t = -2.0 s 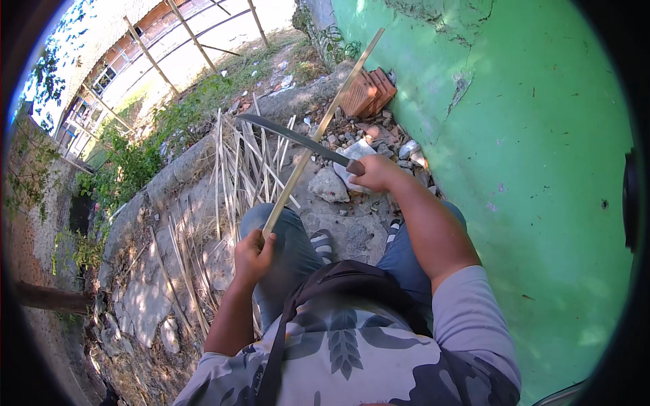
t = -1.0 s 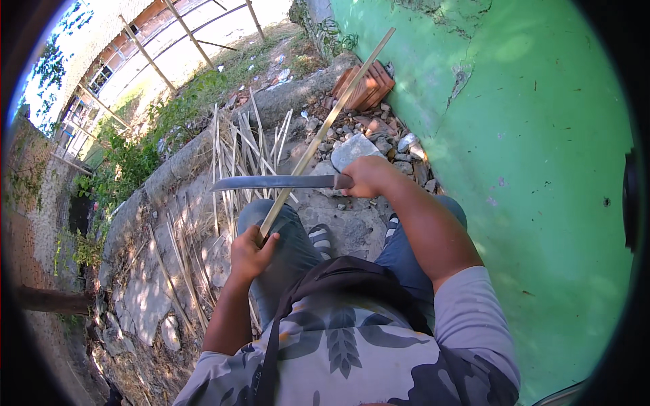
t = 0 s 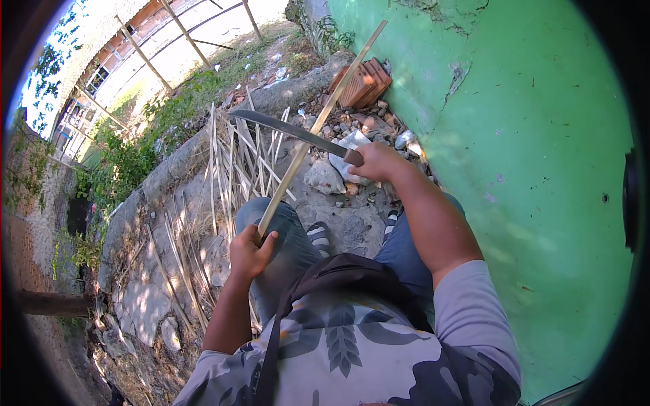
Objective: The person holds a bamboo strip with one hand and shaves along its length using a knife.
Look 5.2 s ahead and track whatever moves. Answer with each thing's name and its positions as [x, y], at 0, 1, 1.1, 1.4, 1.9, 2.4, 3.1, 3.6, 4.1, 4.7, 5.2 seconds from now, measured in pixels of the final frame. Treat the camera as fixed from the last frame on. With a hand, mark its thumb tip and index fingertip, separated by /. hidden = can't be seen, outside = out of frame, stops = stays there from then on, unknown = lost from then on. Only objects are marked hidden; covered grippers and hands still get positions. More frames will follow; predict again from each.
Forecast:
long knife with brown handle: [302, 134] [295, 144] [305, 124] [284, 178] [291, 162] [307, 132] [302, 131] [308, 127] [295, 151] [294, 156] [296, 147]
right hand: [350, 172]/[355, 163] [352, 179]/[356, 170] [352, 166]/[357, 156] [346, 188]/[350, 180] [349, 183]/[353, 173] [353, 171]/[360, 163] [351, 173]/[354, 162] [353, 168]/[359, 159] [351, 179]/[356, 169] stops

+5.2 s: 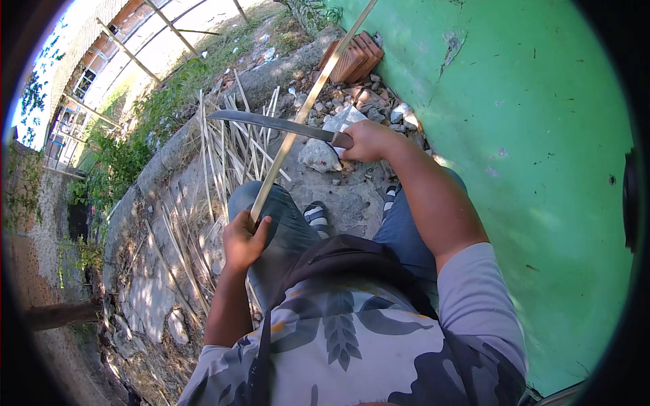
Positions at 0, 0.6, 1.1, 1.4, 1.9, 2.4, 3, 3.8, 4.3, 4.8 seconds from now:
long knife with brown handle: [285, 126] [285, 129] [283, 129] [283, 129] [273, 141] [278, 129] [296, 109] [277, 157] [289, 132] [293, 118]

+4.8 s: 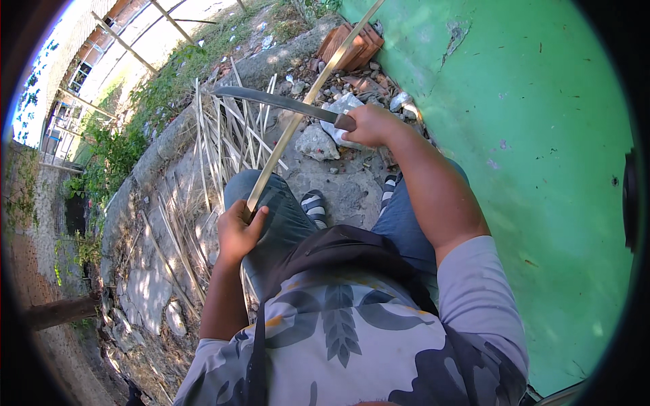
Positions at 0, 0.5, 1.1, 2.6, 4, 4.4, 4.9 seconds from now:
long knife with brown handle: [290, 105] [275, 131] [282, 118] [283, 119] [284, 120] [274, 125] [282, 106]
left hand: [265, 209]/[249, 218] [265, 209]/[249, 218] [264, 208]/[250, 217] [265, 209]/[250, 215] [265, 209]/[250, 216] [252, 202]/[251, 211] [254, 201]/[251, 210]

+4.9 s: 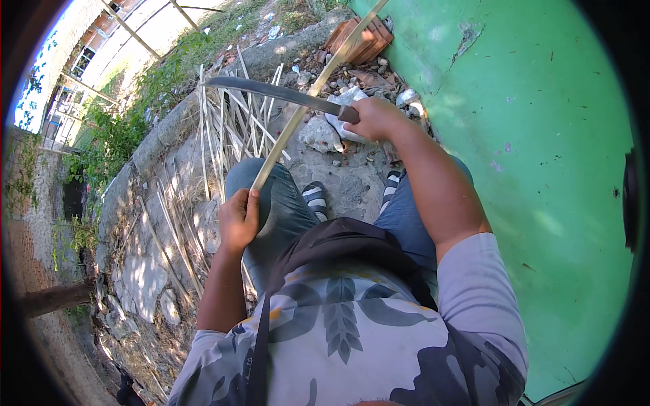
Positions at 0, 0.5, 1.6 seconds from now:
long knife with brown handle: [288, 95] [276, 120] [278, 128]
right hand: [347, 128]/[350, 120] [342, 142]/[347, 131] [343, 144]/[347, 134]

